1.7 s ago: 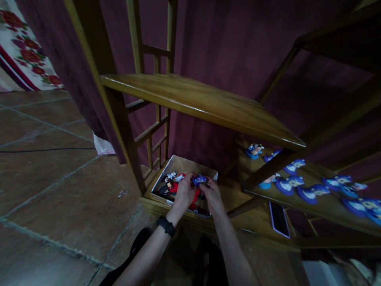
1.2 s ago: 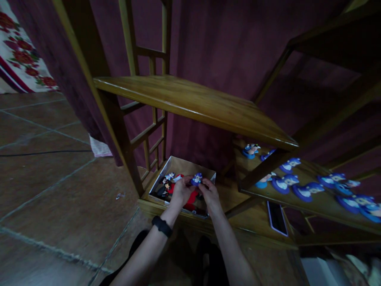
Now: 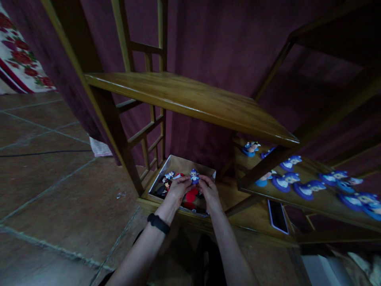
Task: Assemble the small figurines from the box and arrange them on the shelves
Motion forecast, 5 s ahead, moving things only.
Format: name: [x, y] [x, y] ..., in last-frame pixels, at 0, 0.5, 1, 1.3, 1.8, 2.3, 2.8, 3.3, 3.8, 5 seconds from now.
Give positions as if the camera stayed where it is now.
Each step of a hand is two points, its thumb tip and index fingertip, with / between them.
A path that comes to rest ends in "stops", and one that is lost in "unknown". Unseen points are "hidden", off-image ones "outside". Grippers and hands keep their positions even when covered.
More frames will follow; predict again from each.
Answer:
small purple and white figurine with round base: [194, 176] [193, 177] [192, 177] [192, 177] [192, 177] [192, 177] [191, 182] [190, 182] [192, 178] [192, 174]
left hand: [195, 180]/[193, 179] [194, 181]/[190, 179] [193, 181]/[189, 179] [192, 182]/[189, 179] [191, 182]/[188, 178] [190, 182]/[188, 178] [188, 186]/[190, 176] [190, 183]/[190, 175] [192, 182]/[189, 178] [197, 183]/[191, 179]

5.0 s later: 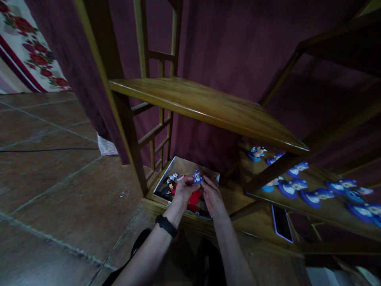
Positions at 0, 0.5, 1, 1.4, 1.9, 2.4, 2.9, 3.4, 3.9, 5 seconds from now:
left hand: [202, 185]/[195, 181] [202, 186]/[195, 182] [203, 186]/[196, 182] [203, 186]/[198, 179] [202, 186]/[199, 181] [201, 185]/[198, 181] [198, 180]/[196, 180] [194, 178]/[198, 182] [196, 179]/[197, 180] [198, 184]/[195, 176]

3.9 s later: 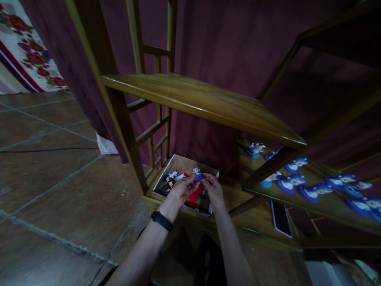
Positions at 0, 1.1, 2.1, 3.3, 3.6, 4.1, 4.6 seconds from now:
left hand: [195, 176]/[196, 177] [197, 181]/[194, 173] [194, 179]/[193, 177] [202, 184]/[200, 178] stops

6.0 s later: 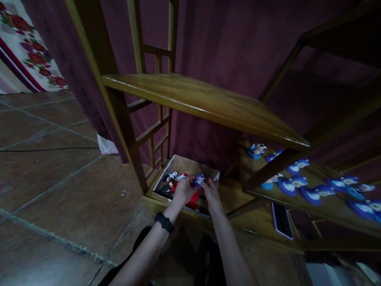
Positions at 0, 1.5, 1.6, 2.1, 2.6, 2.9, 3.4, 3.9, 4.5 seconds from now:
left hand: [199, 190]/[201, 182] [202, 182]/[201, 179] [201, 183]/[199, 177] [198, 182]/[196, 175] [197, 182]/[195, 175] [196, 181]/[193, 177] [197, 180]/[194, 177] [198, 186]/[197, 180] [199, 186]/[199, 181]

